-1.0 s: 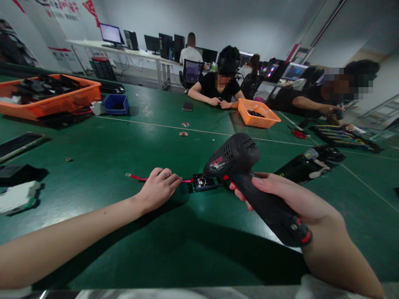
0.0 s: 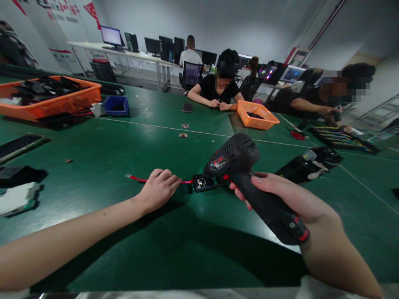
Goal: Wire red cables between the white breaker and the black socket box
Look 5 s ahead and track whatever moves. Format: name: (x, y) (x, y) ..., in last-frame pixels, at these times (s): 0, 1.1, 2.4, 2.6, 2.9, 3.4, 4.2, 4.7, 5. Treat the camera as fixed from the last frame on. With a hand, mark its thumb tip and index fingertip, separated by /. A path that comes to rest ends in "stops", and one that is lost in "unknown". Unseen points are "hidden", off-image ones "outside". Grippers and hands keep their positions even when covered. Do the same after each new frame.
black and red cordless drill: (251, 179) (265, 171) (235, 169) (232, 176) stops
left hand: (177, 185)/(181, 181) (176, 185)/(181, 180) (175, 184)/(181, 180) (174, 185)/(181, 180) (174, 183)/(182, 178) (175, 181)/(182, 176) (178, 214)/(183, 211) (170, 219)/(173, 221) (155, 234)/(160, 232)
right hand: (247, 178)/(235, 187) (258, 171)/(242, 174) (226, 176)/(227, 173) (220, 183)/(219, 177) (218, 185)/(218, 179) (216, 189)/(215, 179) (173, 252)/(186, 250) (136, 262)/(148, 257) (135, 262)/(149, 256)

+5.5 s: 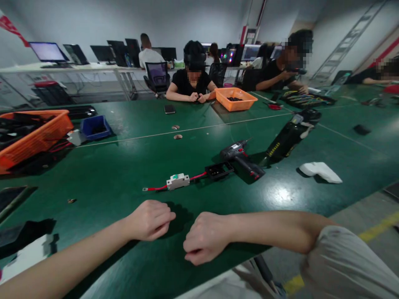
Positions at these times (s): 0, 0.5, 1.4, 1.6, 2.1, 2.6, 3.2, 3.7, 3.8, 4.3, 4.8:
left hand: (168, 219)/(174, 220) (154, 208)/(161, 207) (142, 202)/(147, 204) (135, 193)/(139, 195) (164, 226)/(167, 230) (162, 203)/(163, 207) (171, 232)/(173, 237) (170, 225)/(172, 231) stops

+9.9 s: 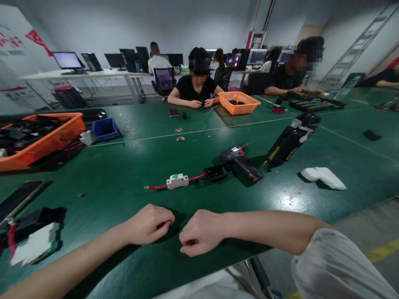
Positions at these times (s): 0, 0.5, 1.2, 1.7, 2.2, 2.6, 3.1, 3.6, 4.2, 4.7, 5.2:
white breaker with red cables: (178, 181) (178, 181) (178, 181) (179, 179) (179, 179) (173, 180) (141, 192) (110, 205) (107, 204) stops
black socket box: (216, 173) (216, 173) (216, 173) (217, 172) (216, 172) (209, 166) (151, 156) (124, 161) (116, 163) stops
left hand: (170, 222)/(171, 228) (191, 213)/(194, 217) (201, 183)/(209, 173) (198, 179)/(211, 175) (203, 180)/(208, 173) (199, 175)/(197, 169) (148, 165)/(142, 168) (124, 169)/(118, 174) (116, 170)/(111, 177) (124, 163)/(110, 160) (124, 167)/(120, 157)

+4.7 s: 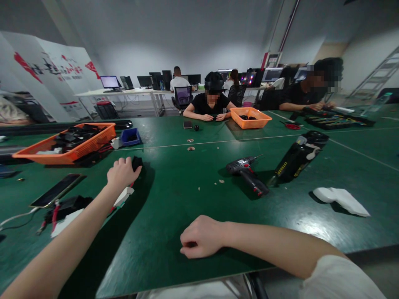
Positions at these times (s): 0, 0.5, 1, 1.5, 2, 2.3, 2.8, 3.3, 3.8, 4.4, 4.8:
left hand: (141, 166)/(131, 163) (141, 170)/(139, 161) (140, 172)/(141, 159) (140, 170)/(141, 158) (139, 172)/(143, 158) (141, 172)/(141, 158) (137, 168)/(128, 159) (138, 168)/(131, 159) (137, 169)/(131, 160) (134, 169)/(126, 163) (135, 169)/(129, 159)
right hand: (183, 253)/(193, 249) (177, 254)/(186, 248) (78, 198)/(88, 189) unknown

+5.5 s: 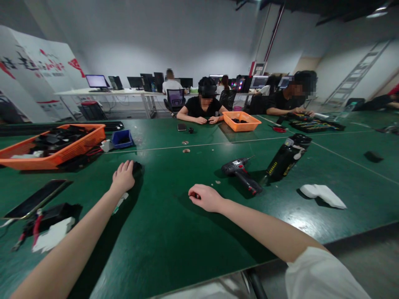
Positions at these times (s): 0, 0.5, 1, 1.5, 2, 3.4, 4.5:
left hand: (132, 177)/(133, 161) (131, 177)/(135, 161) (138, 173)/(137, 160) (135, 177)/(135, 161) (133, 180)/(136, 161) (133, 176)/(136, 162) (140, 170)/(131, 164)

